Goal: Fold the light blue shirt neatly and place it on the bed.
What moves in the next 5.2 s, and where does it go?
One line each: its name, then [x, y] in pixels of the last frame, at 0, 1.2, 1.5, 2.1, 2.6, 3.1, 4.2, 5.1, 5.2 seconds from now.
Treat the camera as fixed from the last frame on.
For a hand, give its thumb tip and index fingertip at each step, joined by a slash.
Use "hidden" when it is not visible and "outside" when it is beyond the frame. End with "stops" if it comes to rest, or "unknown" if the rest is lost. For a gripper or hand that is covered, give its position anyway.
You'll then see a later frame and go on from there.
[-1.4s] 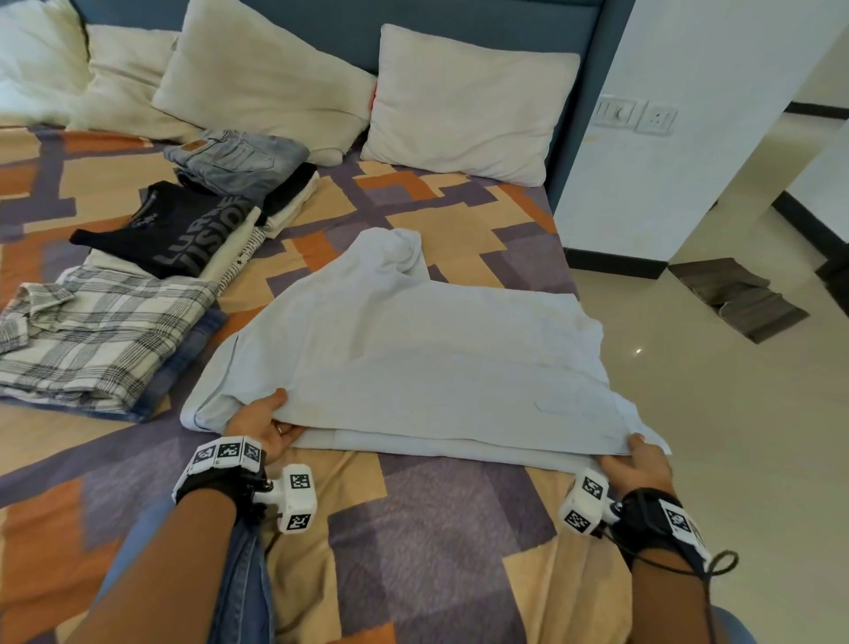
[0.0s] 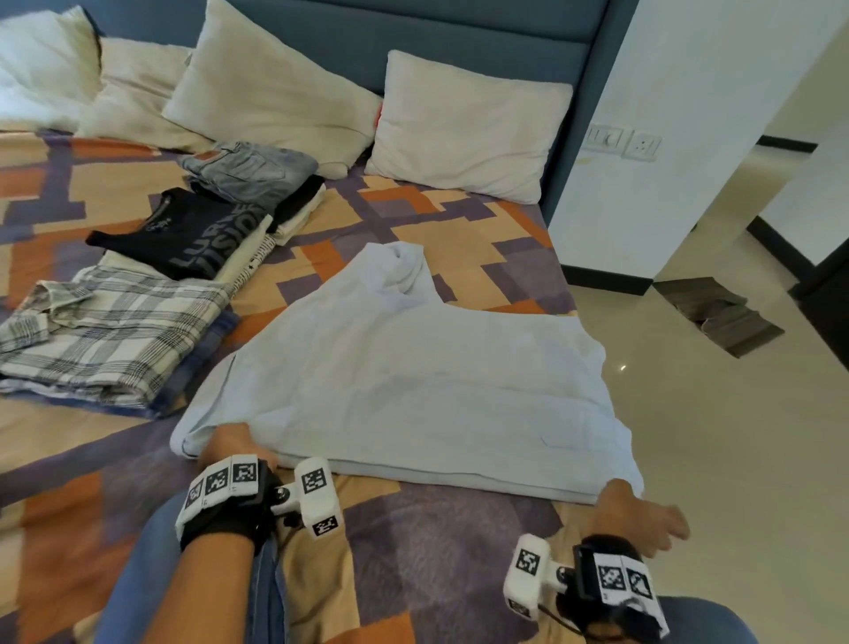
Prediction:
light blue shirt: [411, 385] [440, 401] [439, 389] [412, 409] [408, 408] [402, 405] stops
left hand: [260, 442]/[240, 447] [389, 309]/[401, 294] [383, 292]/[400, 282] [374, 411]/[388, 406] [469, 442]/[451, 407] [491, 425]/[458, 372] [493, 437]/[459, 383] [252, 362]/[256, 356] [233, 368]/[245, 367]
right hand: [614, 496]/[659, 512] [550, 336]/[550, 326] [570, 315]/[571, 311] [614, 453]/[595, 438] [559, 407]/[547, 406] [526, 389]/[535, 378] [551, 416]/[575, 403] [391, 404]/[387, 400] [402, 411]/[400, 420]

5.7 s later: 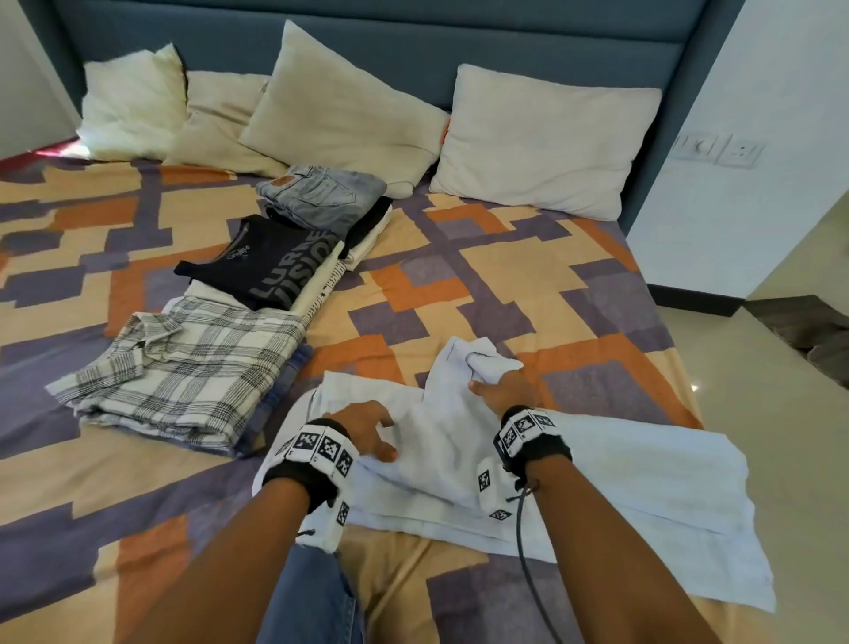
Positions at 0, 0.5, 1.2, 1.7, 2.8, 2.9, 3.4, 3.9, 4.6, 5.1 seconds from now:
light blue shirt: [491, 458] [504, 455] [501, 463] [505, 463] [497, 469] [507, 472] [494, 469] [495, 474] [491, 477] [445, 466]
left hand: [394, 455]/[388, 421] [424, 400]/[419, 366] [487, 501]/[505, 443] [365, 384]/[360, 350] [500, 505]/[467, 428] [502, 511]/[469, 428] [546, 521]/[569, 455] [605, 562]/[625, 503] [526, 434]/[540, 437] [508, 467]/[483, 444]
right hand: [474, 383]/[491, 374] [687, 448]/[685, 428] [735, 479]/[704, 471] [462, 468]/[467, 464] [500, 473]/[513, 427] [535, 491]/[541, 443] [739, 489]/[766, 513] [731, 479]/[736, 493] [676, 420]/[690, 414] [621, 467]/[639, 481]

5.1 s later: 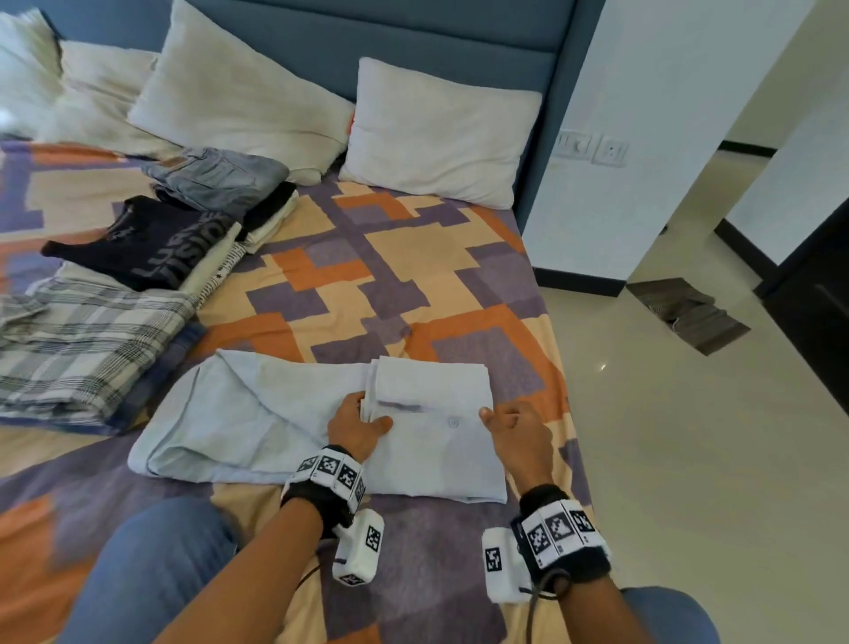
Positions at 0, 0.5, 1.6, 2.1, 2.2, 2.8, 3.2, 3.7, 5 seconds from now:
light blue shirt: [332, 422] [354, 426] [320, 423] [329, 388] [342, 359] [404, 427] stops
left hand: [391, 419]/[371, 403] [419, 438]/[415, 403] [329, 398]/[303, 367] [319, 353]/[326, 387] [322, 305]/[340, 344] [375, 447]/[348, 439] [347, 434]/[350, 455] [357, 381]/[343, 402] [379, 397]/[360, 417]
right hand: [482, 406]/[498, 418] [495, 407]/[498, 404] [382, 405]/[399, 397] [360, 366]/[361, 353] [357, 338]/[365, 329] [442, 459]/[445, 442] [487, 446]/[482, 458] [462, 397]/[462, 415] [439, 415]/[445, 424]

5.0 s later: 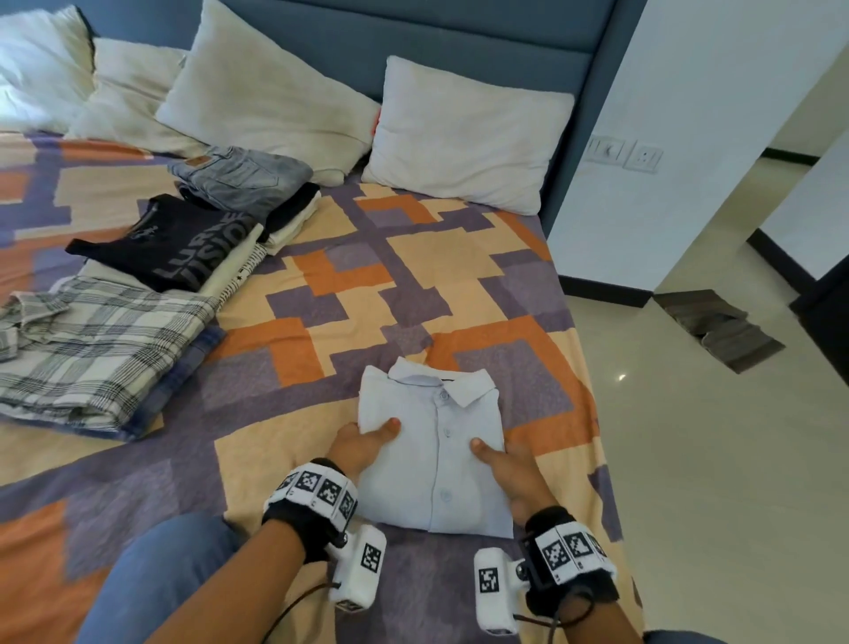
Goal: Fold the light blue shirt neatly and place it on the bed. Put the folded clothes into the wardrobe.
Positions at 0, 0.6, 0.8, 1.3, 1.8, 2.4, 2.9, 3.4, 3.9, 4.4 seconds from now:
light blue shirt: [432, 446] [126, 299] [54, 303] [81, 336] [89, 357] [417, 348] [818, 379] outside hidden hidden
stack of folded plaid shirts: [96, 356] [96, 356] [96, 356] [96, 356] [161, 427] [417, 442] [769, 457] outside hidden hidden
left hand: [401, 414]/[379, 432] [105, 327]/[66, 305] [55, 334]/[6, 333] [12, 337]/[28, 393] [48, 376]/[76, 396] [373, 331]/[382, 337] [799, 337]/[775, 353] outside unknown
right hand: [463, 436]/[468, 444] [184, 295]/[191, 252] [128, 260]/[140, 244] [99, 291]/[154, 299] [109, 326]/[174, 328] [465, 353]/[453, 349] outside outside unknown

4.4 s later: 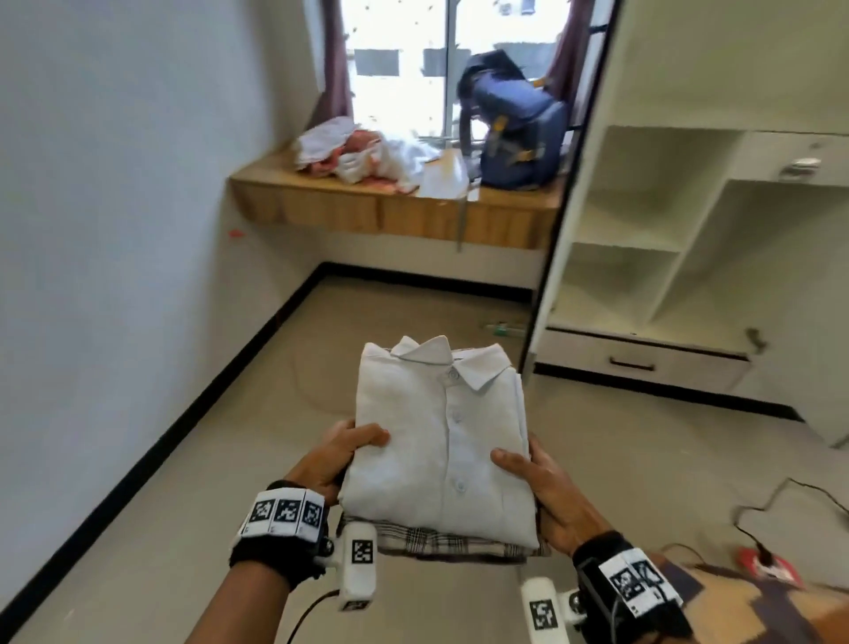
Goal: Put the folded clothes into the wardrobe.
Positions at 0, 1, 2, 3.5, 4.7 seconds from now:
light blue shirt: [440, 445] [807, 120] [804, 69] hidden hidden
stack of folded plaid shirts: [440, 543] [780, 171] [793, 104] hidden hidden
left hand: [397, 440]/[398, 430] [770, 111]/[757, 119] [784, 74]/[783, 73] [586, 297]/[564, 307] unknown
right hand: [488, 459]/[493, 430] [842, 122]/[842, 125] [833, 69]/[837, 71] [589, 283]/[575, 286] outside

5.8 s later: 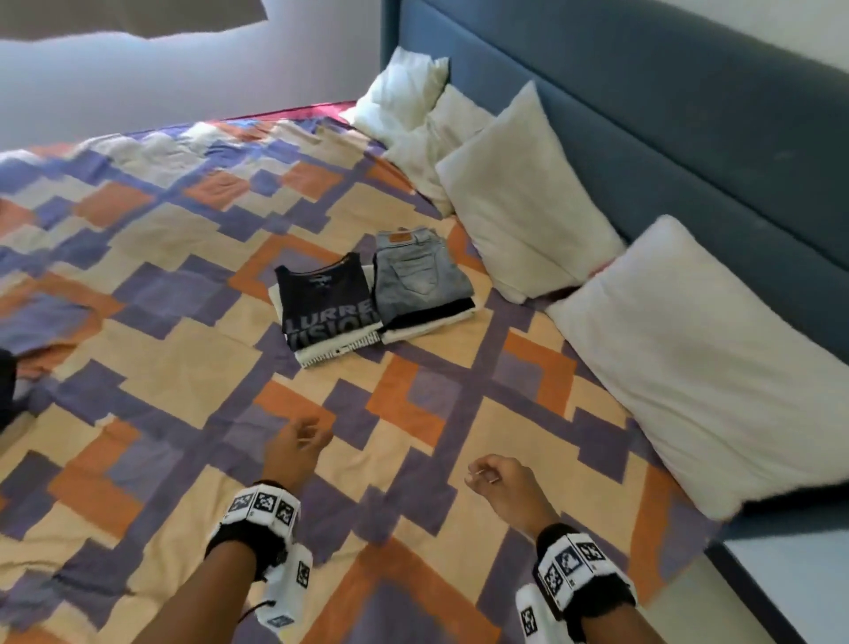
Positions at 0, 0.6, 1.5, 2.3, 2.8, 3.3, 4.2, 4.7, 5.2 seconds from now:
folded stack with black printed T-shirt: [326, 308] [331, 310] [332, 364] [501, 525] hidden hidden hidden hidden hidden
left hand: [328, 433]/[318, 425] [300, 297]/[290, 327] [303, 358]/[306, 367] [474, 529]/[449, 501] unknown
right hand: [464, 479]/[469, 483] [347, 290]/[363, 294] [350, 341]/[356, 352] [550, 543]/[541, 527] unknown

